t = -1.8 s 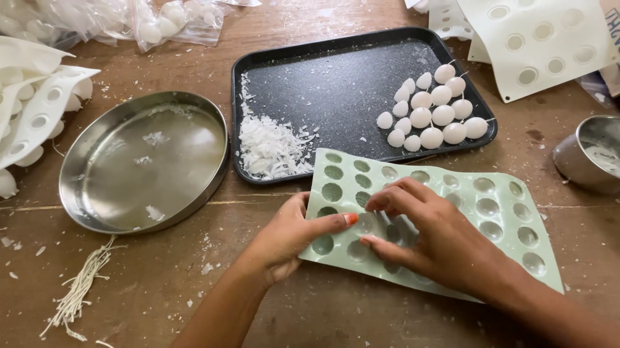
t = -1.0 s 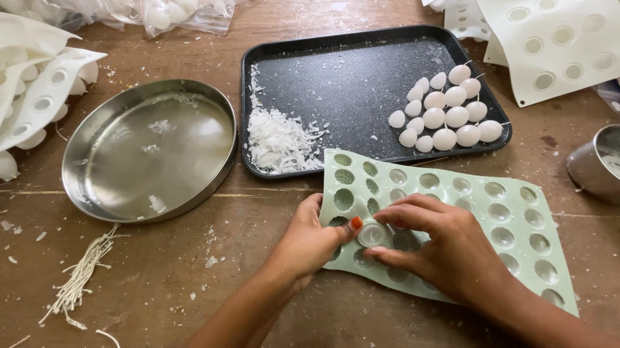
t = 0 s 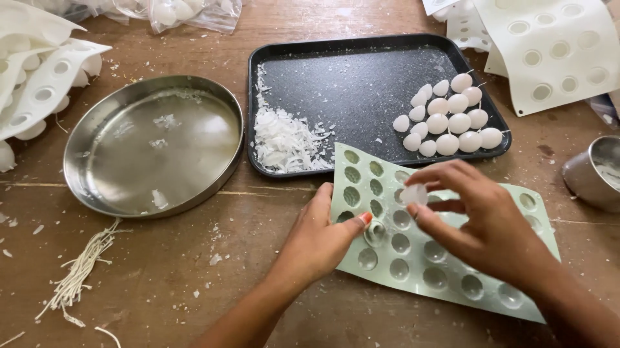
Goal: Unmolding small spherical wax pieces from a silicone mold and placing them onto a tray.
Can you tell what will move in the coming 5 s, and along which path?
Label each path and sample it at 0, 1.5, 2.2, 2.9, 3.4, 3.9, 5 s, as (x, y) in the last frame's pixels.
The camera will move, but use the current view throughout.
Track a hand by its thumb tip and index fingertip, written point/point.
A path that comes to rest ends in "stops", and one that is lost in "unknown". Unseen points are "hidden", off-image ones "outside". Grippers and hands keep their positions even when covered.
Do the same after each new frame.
green silicone mold: (441, 232) (453, 228) (451, 229) (451, 228) (451, 229) (450, 226) (448, 223)
small white wax piece: (414, 196) (393, 138) stops
small white wax piece: (367, 258) (367, 258) (373, 254) (375, 252) (379, 251) (395, 284) (395, 284)
left hand: (367, 216)/(351, 196) (366, 256)/(322, 189) (365, 234)/(345, 203) (361, 231)/(347, 203) (368, 234)/(354, 213) (373, 231)/(366, 207) (356, 224)/(351, 193)
right hand: (411, 211)/(408, 186) (376, 284)/(374, 249) (376, 273)/(378, 238) (383, 271)/(377, 231) (386, 268)/(380, 235) (379, 270)/(380, 231) (389, 283)/(367, 252)

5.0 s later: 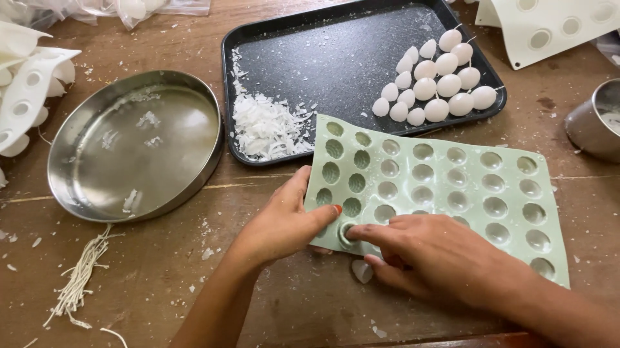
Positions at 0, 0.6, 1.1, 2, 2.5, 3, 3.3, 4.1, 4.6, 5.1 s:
green silicone mold: (434, 198) (438, 199) (438, 195) (411, 223) (397, 229) (394, 229) (397, 232) (404, 238) (403, 233) (399, 225)
small white wax piece: (361, 271) (361, 271) (367, 270) (414, 245) (390, 66) (383, 76) stops
small white wax piece: (390, 147) (390, 147) (390, 147) (390, 147) (390, 147) (390, 147) (390, 147) (372, 178) (370, 180) hidden
left hand: (335, 207)/(332, 174) (340, 209)/(336, 174) (344, 200)/(326, 187) (323, 235)/(306, 232) (323, 179)/(291, 187) (325, 183)/(305, 185) (340, 190)/(336, 171) (356, 176)/(357, 173) (346, 172)/(352, 171) (348, 170)/(347, 165)
right hand: (373, 266)/(351, 235) (377, 269)/(351, 230) (373, 287)/(370, 261) (412, 262)/(398, 253) (394, 64)/(386, 57) (389, 128)/(378, 118) (365, 186)/(365, 157) (370, 200)/(366, 168) (381, 193)/(365, 172) (370, 193)/(354, 170)

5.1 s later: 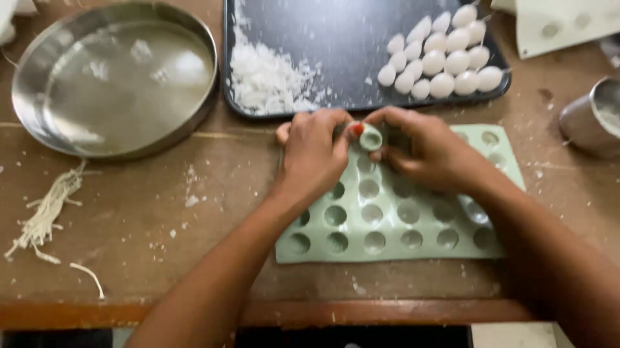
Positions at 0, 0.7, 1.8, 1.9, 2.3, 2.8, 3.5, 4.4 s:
left hand: (352, 134)/(351, 130) (353, 128)/(350, 131) (356, 139)/(367, 135) (356, 139)/(367, 133) (363, 144)/(351, 116) (363, 148)/(363, 128) (362, 138)/(358, 112) (367, 166)/(366, 126)
right hand: (373, 159)/(359, 135) outside (394, 22)/(397, 14) (396, 32)/(395, 18) (367, 131)/(362, 125) (372, 150)/(376, 128) (375, 135)/(377, 105) (371, 188)/(373, 144)

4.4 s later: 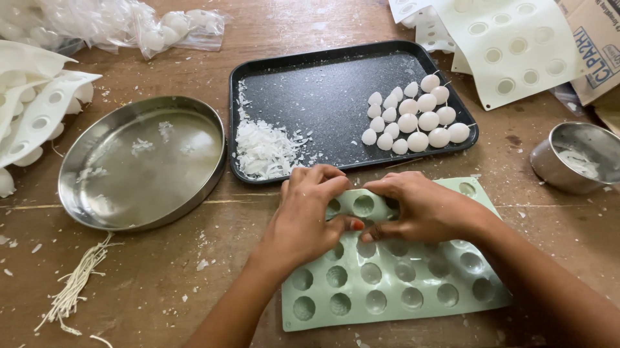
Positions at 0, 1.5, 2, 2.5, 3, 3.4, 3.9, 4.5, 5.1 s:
green silicone mold: (392, 253) (396, 257) (390, 255) (389, 251) (383, 254) (399, 247) (400, 245) (403, 240) (397, 244)
small white wax piece: (364, 226) (367, 227) (379, 193) (351, 114) (355, 121) stops
small white wax piece: (366, 248) (366, 248) (366, 248) (366, 248) (366, 248) (366, 248) (368, 247) (364, 239) (369, 232)
left hand: (353, 224)/(349, 189) (365, 228)/(364, 218) (365, 235)/(349, 224) (351, 238)/(353, 220) (353, 237)/(348, 224) (369, 242)/(366, 223) (362, 231)/(363, 207) (359, 220)/(360, 209) (360, 217)/(356, 203)
right hand: (359, 246)/(358, 203) (379, 237)/(351, 186) (385, 216)/(370, 196) (353, 119)/(341, 110) (357, 223)/(349, 182) (369, 266)/(384, 233) (370, 264)/(372, 226) (368, 260)/(362, 221) (372, 253)/(380, 243)

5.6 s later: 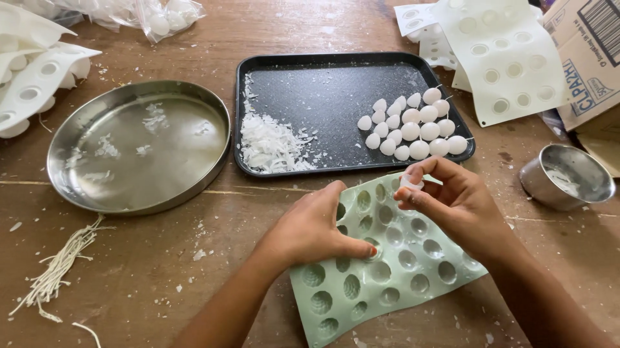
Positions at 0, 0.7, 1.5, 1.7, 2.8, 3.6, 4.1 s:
green silicone mold: (387, 255) (386, 248) (382, 241) (384, 245) (400, 215) (399, 214) (393, 223)
small white wax piece: (412, 182) (382, 135) (366, 135) stops
small white wax piece: (389, 297) (389, 297) (389, 297) (389, 297) hidden (384, 194) (393, 226)
left hand: (369, 256)/(346, 207) (339, 204)/(358, 172) (368, 261)/(356, 228) (360, 247)/(363, 222) (352, 222)/(375, 183) (388, 251)/(367, 176) (366, 262)/(373, 205)
right hand: (408, 194)/(410, 186) (381, 147)/(387, 128) (386, 225)/(380, 215) (396, 274)/(383, 255) (388, 241)/(395, 203) (397, 231)/(404, 205) (389, 241)/(381, 221)

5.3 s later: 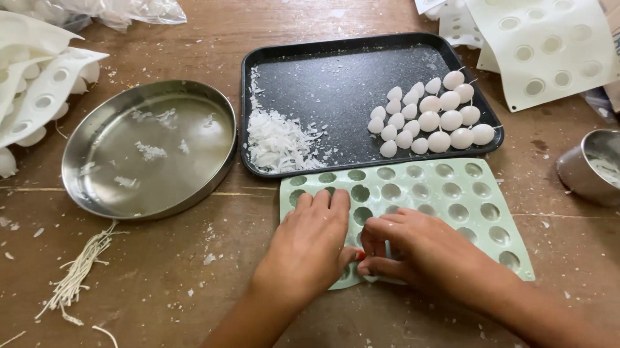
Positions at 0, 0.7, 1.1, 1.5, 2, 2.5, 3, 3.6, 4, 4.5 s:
small white wax piece: (363, 251) (363, 251) (363, 251) (363, 251) (363, 251) (363, 251) (381, 239) (400, 233) (408, 228) (401, 239)
left hand: (355, 256)/(342, 207) (352, 254)/(341, 207) (353, 255)/(341, 208) (353, 231)/(339, 208) (356, 236)/(338, 214) (373, 268)/(358, 228) (380, 271)/(362, 226) (373, 261)/(359, 224) (375, 254)/(367, 223) (368, 255)/(373, 232)
right hand: (363, 272)/(375, 259) (387, 299)/(369, 276) (401, 317)/(383, 278) (401, 286)/(375, 255) (409, 296)/(384, 282) (383, 281)/(369, 230) (378, 273)/(376, 219) (383, 262)/(384, 219) (385, 251)/(384, 219) (374, 258)/(389, 235)

